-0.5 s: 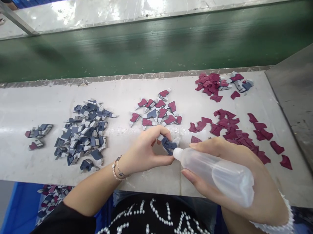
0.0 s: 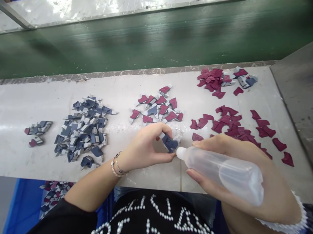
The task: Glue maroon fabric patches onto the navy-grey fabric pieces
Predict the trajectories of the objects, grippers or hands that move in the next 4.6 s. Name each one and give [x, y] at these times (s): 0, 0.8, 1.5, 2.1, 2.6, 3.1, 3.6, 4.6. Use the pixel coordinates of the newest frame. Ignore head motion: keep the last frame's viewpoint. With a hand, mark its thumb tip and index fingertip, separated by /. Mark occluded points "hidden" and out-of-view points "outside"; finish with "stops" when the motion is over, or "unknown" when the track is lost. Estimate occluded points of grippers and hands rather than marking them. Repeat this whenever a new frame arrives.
translucent glue bottle: [221, 173] [222, 173] [232, 163] [248, 164] [191, 171] [172, 165] stops
navy-grey fabric piece: [170, 143] [168, 141] [168, 142] [168, 141] [144, 110] [153, 118] [164, 127] [165, 127]
maroon fabric patch: [197, 137] [197, 137] [197, 137] [197, 137] [197, 137] [197, 137] [194, 143] [171, 125]
left hand: [173, 152]/[171, 140] [171, 147]/[169, 137] [174, 150]/[170, 139] [174, 152]/[169, 139] [155, 116]/[145, 109] [161, 123]/[152, 116] [170, 133]/[162, 124] [169, 132]/[167, 126]
right hand: [189, 166]/[202, 166] [192, 167]/[198, 158] [197, 157]/[212, 154] [207, 159]/[219, 149] [189, 203]/[180, 158] [181, 170]/[177, 147] [191, 136]/[190, 139] [172, 125]/[177, 122]

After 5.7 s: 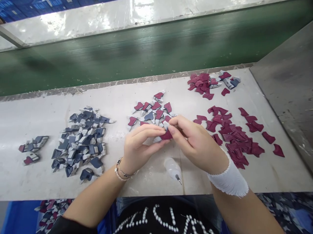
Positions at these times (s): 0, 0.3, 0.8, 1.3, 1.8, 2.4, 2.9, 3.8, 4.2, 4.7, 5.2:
translucent glue bottle: [172, 168] [172, 168] [172, 168] [172, 168] [172, 168] [172, 168] [181, 162] [278, 156] [204, 152] [199, 160] [194, 166]
navy-grey fabric piece: [164, 136] [163, 133] [166, 136] [166, 139] [167, 136] [160, 119] [153, 105] stops
maroon fabric patch: [167, 135] [164, 132] [168, 140] [167, 144] [164, 143] hidden hidden hidden hidden hidden hidden
navy-grey fabric piece: [96, 163] [96, 163] [96, 163] [96, 163] [96, 163] hidden hidden [147, 134] [158, 142] [160, 148] [159, 147]
left hand: [167, 141]/[167, 133] [166, 140]/[164, 131] [170, 146]/[160, 146] [170, 146]/[168, 140] [173, 151]/[168, 143] [154, 128]/[147, 106] [104, 162]/[110, 152] [139, 138]/[141, 127] [166, 154]/[155, 132] [170, 161]/[162, 139] [169, 160]/[162, 138]
right hand: [170, 125]/[170, 134] [170, 125]/[169, 132] [168, 137]/[172, 144] [164, 141]/[164, 143] [163, 138]/[171, 143] [176, 192]/[169, 161] [183, 172]/[174, 151] [265, 188]/[216, 132] [183, 158]/[183, 139] [172, 156]/[181, 154] [166, 161]/[179, 158]

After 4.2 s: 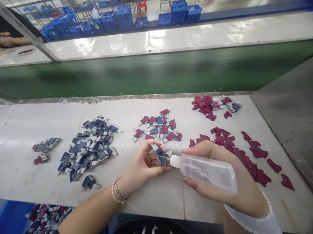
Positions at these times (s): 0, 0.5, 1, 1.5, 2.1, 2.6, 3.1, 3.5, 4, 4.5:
translucent glue bottle: [204, 172] [198, 178] [194, 183] [195, 183] [198, 182] [202, 191] [198, 187] [202, 177] [201, 190] [200, 154]
navy-grey fabric piece: [162, 157] [163, 163] [162, 161] [163, 161] [163, 162] [161, 158] [160, 158] [161, 158] [162, 159] [150, 148]
left hand: [169, 170]/[160, 147] [172, 178]/[166, 154] [171, 176]/[166, 153] [170, 175]/[165, 153] [170, 177]/[167, 154] [166, 171]/[162, 149] [164, 168]/[161, 147] [166, 169]/[162, 148] [167, 169]/[162, 149] [161, 155]/[152, 144]
right hand: [185, 176]/[186, 157] [175, 172]/[183, 171] [169, 177]/[181, 175] [170, 177]/[184, 178] [170, 178]/[184, 175] [174, 187]/[185, 181] [173, 183]/[185, 180] [180, 173]/[189, 171] [175, 186]/[190, 183] [202, 183]/[201, 146]

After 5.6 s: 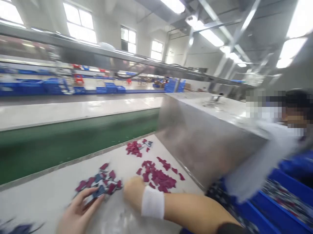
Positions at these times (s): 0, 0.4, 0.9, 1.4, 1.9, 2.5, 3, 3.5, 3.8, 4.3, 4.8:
navy-grey fabric piece: [99, 191] [93, 197] [100, 197] [100, 198] [102, 199] [102, 201] [102, 204] [101, 207] [109, 197] [110, 205] [110, 206]
maroon fabric patch: hidden [122, 198] [115, 194] [105, 195] [109, 194] [107, 197] [107, 202] [106, 206] [109, 204] [111, 211] hidden
left hand: [102, 196]/[95, 190] [99, 196]/[91, 195] [105, 199]/[98, 196] [104, 203]/[101, 196] [109, 200]/[103, 194] [107, 203]/[103, 198] [108, 208]/[103, 201] [108, 210]/[103, 202] [109, 209]/[105, 194] [111, 210]/[110, 203] [113, 210]/[107, 216]
right hand: [125, 196]/[126, 191] [114, 199]/[114, 206] [112, 186]/[118, 189] [105, 190]/[109, 190] [106, 193]/[111, 198] [106, 187]/[106, 191] [108, 191]/[108, 200] [106, 194]/[107, 204] [113, 198]/[107, 197] [112, 206]/[108, 211] [113, 207]/[111, 213]

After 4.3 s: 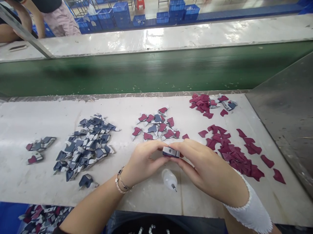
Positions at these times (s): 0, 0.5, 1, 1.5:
navy-grey fabric piece: [171, 152] [170, 153] [170, 152] [164, 149]
left hand: [171, 156]/[172, 150] [173, 158]/[166, 158] [168, 147]/[174, 154] [167, 145]/[169, 151]
right hand: [175, 156]/[169, 157] [174, 156]/[172, 160] [177, 141]/[167, 145] [170, 150]/[164, 145]

